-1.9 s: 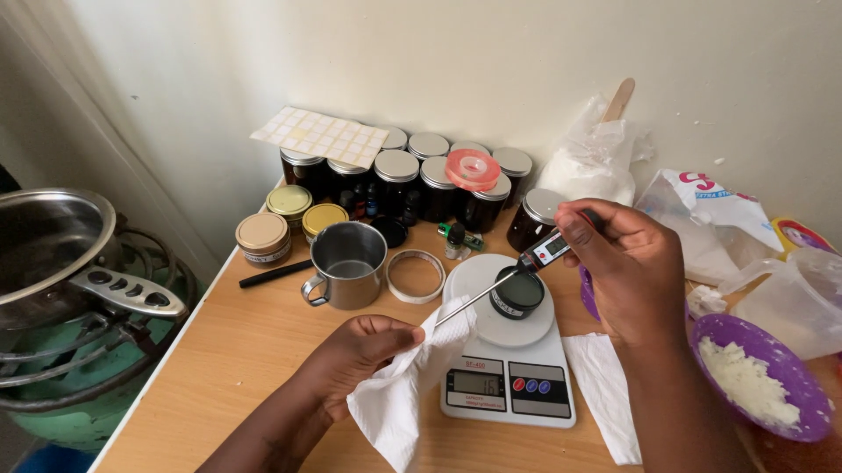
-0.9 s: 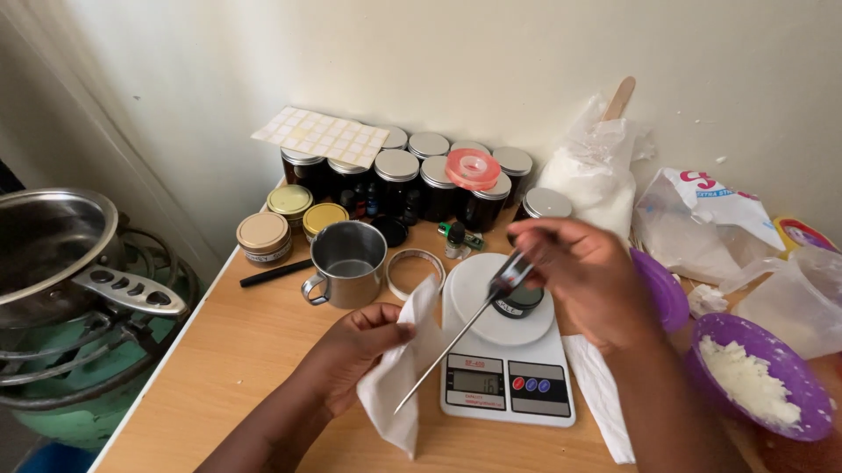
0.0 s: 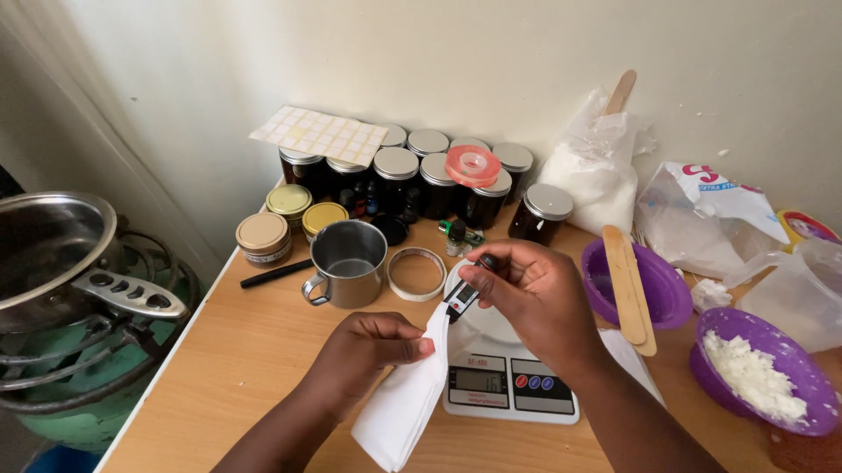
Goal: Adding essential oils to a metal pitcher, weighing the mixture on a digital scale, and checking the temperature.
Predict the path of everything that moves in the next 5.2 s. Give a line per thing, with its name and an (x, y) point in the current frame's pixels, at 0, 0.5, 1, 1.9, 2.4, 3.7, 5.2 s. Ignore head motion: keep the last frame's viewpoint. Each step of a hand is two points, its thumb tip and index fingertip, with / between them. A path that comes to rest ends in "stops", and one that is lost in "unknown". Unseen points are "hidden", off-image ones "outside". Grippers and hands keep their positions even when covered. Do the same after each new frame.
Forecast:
digital probe thermometer: (455, 307) (521, 267) (512, 284) (476, 302) (531, 266) (474, 287) (495, 313)
white paper towel: (405, 399) (402, 402) (410, 348) (427, 407) (424, 406) (411, 399) (399, 347)
left hand: (434, 346)/(430, 348) (437, 353)/(427, 355) (376, 322)/(394, 318) (439, 347)/(436, 354) (437, 347)/(436, 351) (425, 332)/(426, 336) (384, 295)/(393, 294)
right hand: (465, 273)/(464, 258) (554, 220)/(552, 210) (536, 244)/(534, 224) (507, 259)/(504, 239) (573, 217)/(569, 203) (504, 249)/(503, 228) (515, 251)/(489, 232)

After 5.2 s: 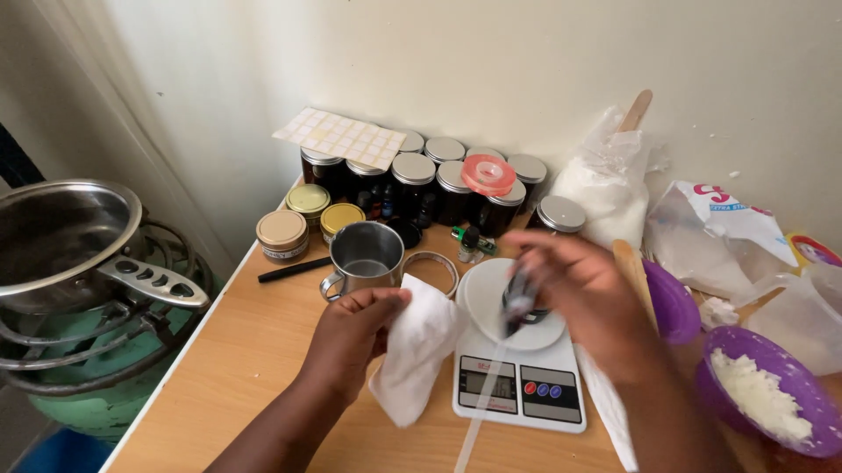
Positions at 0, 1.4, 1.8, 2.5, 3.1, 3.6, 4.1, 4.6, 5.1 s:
digital probe thermometer: (513, 318) (407, 343) (398, 350) (414, 363) (377, 350) (346, 380) (328, 357) stops
white paper towel: (416, 347) (429, 344) (400, 356) (429, 336) (477, 369) (376, 459) (380, 441) (400, 416) (416, 389)
steel pitcher with handle: (366, 260) (366, 260) (366, 260) (366, 260) (366, 260) (366, 260) (366, 263) (331, 274) (327, 274)
left hand: (403, 296)/(411, 295) (409, 310)/(418, 293) (412, 313)/(419, 312) (393, 278)/(452, 323) (382, 366)/(374, 366) (334, 408)/(346, 378) (335, 269)/(326, 267) (270, 233)/(294, 276) (263, 226)/(259, 233)
right hand: (537, 259)/(510, 239) (440, 304)/(423, 306) (406, 324)/(410, 318) (425, 309)/(443, 338) (455, 299)/(436, 290) outside/(351, 461) (370, 402)/(362, 399) (388, 363)/(391, 342) (414, 281)/(418, 263)

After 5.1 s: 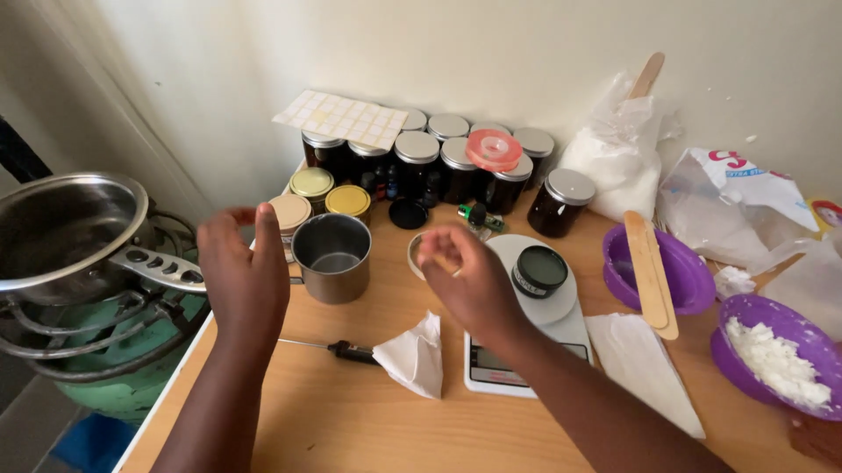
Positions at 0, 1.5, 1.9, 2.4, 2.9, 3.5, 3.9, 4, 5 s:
round black lid: (408, 213) (447, 298) (515, 258) (603, 210) (604, 211) (561, 239) (548, 257) (546, 257) (542, 264)
left hand: (263, 210)/(260, 218) (427, 288)/(430, 302) (439, 286)/(452, 311) (449, 312)/(444, 348) (449, 316)/(446, 354) (450, 317)/(445, 354) (452, 319)/(444, 357) stops
right hand: (419, 260)/(422, 243) (436, 335)/(471, 262) (535, 261)/(537, 243) (635, 186)/(582, 192) (637, 181)/(578, 190) (541, 260)/(542, 210) (533, 275)/(524, 235) (530, 276)/(524, 238) (530, 287)/(522, 246)

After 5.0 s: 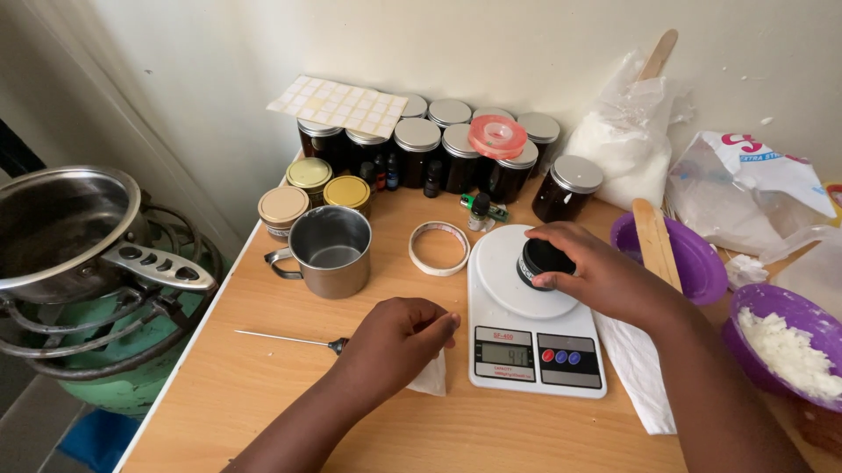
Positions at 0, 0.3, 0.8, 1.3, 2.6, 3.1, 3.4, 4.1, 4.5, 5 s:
round black lid: (549, 256) (549, 255) (530, 249) (529, 249) (530, 249) (530, 249) (545, 257) stops
left hand: (454, 317)/(445, 357) (456, 317)/(446, 356) (449, 308)/(443, 346) (450, 311)/(441, 348) (452, 315)/(440, 352) (451, 314)/(441, 351) (449, 313)/(437, 352) (459, 323)/(455, 316) (537, 306)/(504, 212) (541, 290)/(502, 216)
right hand: (537, 281)/(528, 237) (531, 279)/(530, 226) (487, 242)/(508, 214) (488, 240)/(510, 234) (491, 238)/(511, 213) (490, 241)/(509, 210) (519, 227)/(532, 207) (538, 279)/(533, 229) (538, 276)/(534, 227) (531, 284)/(535, 230)

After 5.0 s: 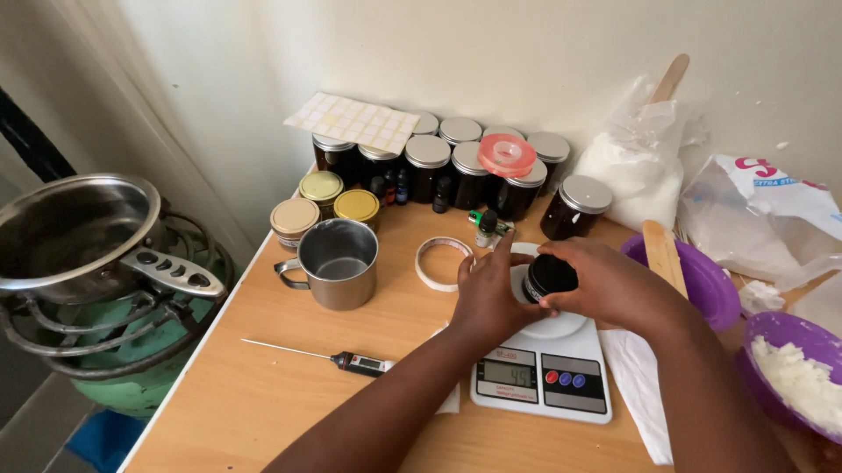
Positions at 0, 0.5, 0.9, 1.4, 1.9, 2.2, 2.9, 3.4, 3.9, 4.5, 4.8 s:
left hand: (546, 309)/(509, 233) (553, 312)/(521, 241) (553, 313)/(520, 239) (553, 312)/(522, 243) (551, 315)/(525, 247) (558, 319)/(526, 236) (552, 314)/(527, 241) (551, 312)/(529, 245) (554, 310)/(528, 253) stops
right hand: (537, 303)/(542, 249) (548, 304)/(542, 251) (548, 306)/(541, 252) (548, 306)/(537, 256) (540, 277)/(532, 238) (547, 283)/(547, 244) (544, 304)/(539, 269) (539, 301)/(537, 249) (525, 253)/(543, 257) (536, 250)/(556, 256) (541, 228)/(550, 236)

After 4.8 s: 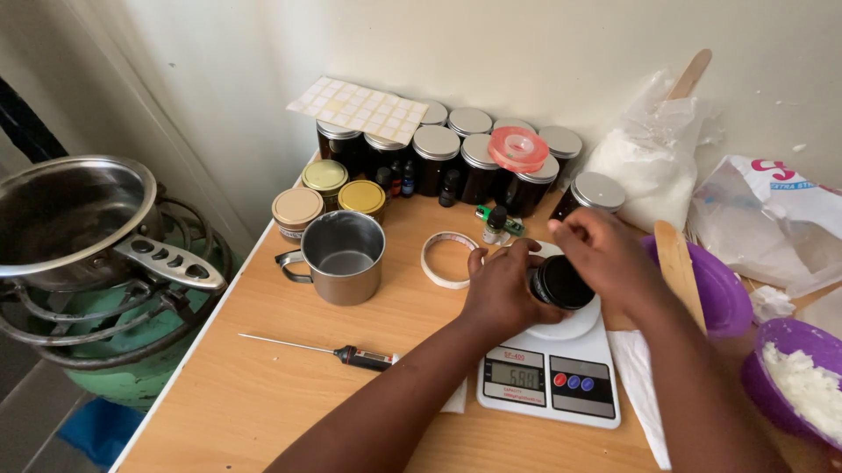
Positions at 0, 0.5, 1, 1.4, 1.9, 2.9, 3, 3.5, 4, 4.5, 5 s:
round black lid: (566, 282) (577, 273) (586, 260) (567, 276) (575, 272) (566, 278) stops
left hand: (560, 312)/(538, 255) (567, 318)/(536, 262) (567, 318)/(536, 261) (565, 312)/(536, 263) (566, 318)/(538, 260) (565, 312)/(538, 265) (566, 312)/(538, 265) (568, 311)/(538, 265) (569, 313)/(538, 265) (569, 312)/(539, 263) (558, 342)/(523, 235)
right hand: (552, 226)/(560, 234) (576, 306)/(552, 255) (570, 290)/(563, 237) (557, 309)/(535, 257) (571, 301)/(547, 250) (560, 310)/(534, 262) (561, 309)/(537, 262) (562, 310)/(537, 262) (564, 311)/(536, 263) (564, 308)/(535, 263) (544, 303)/(536, 250)

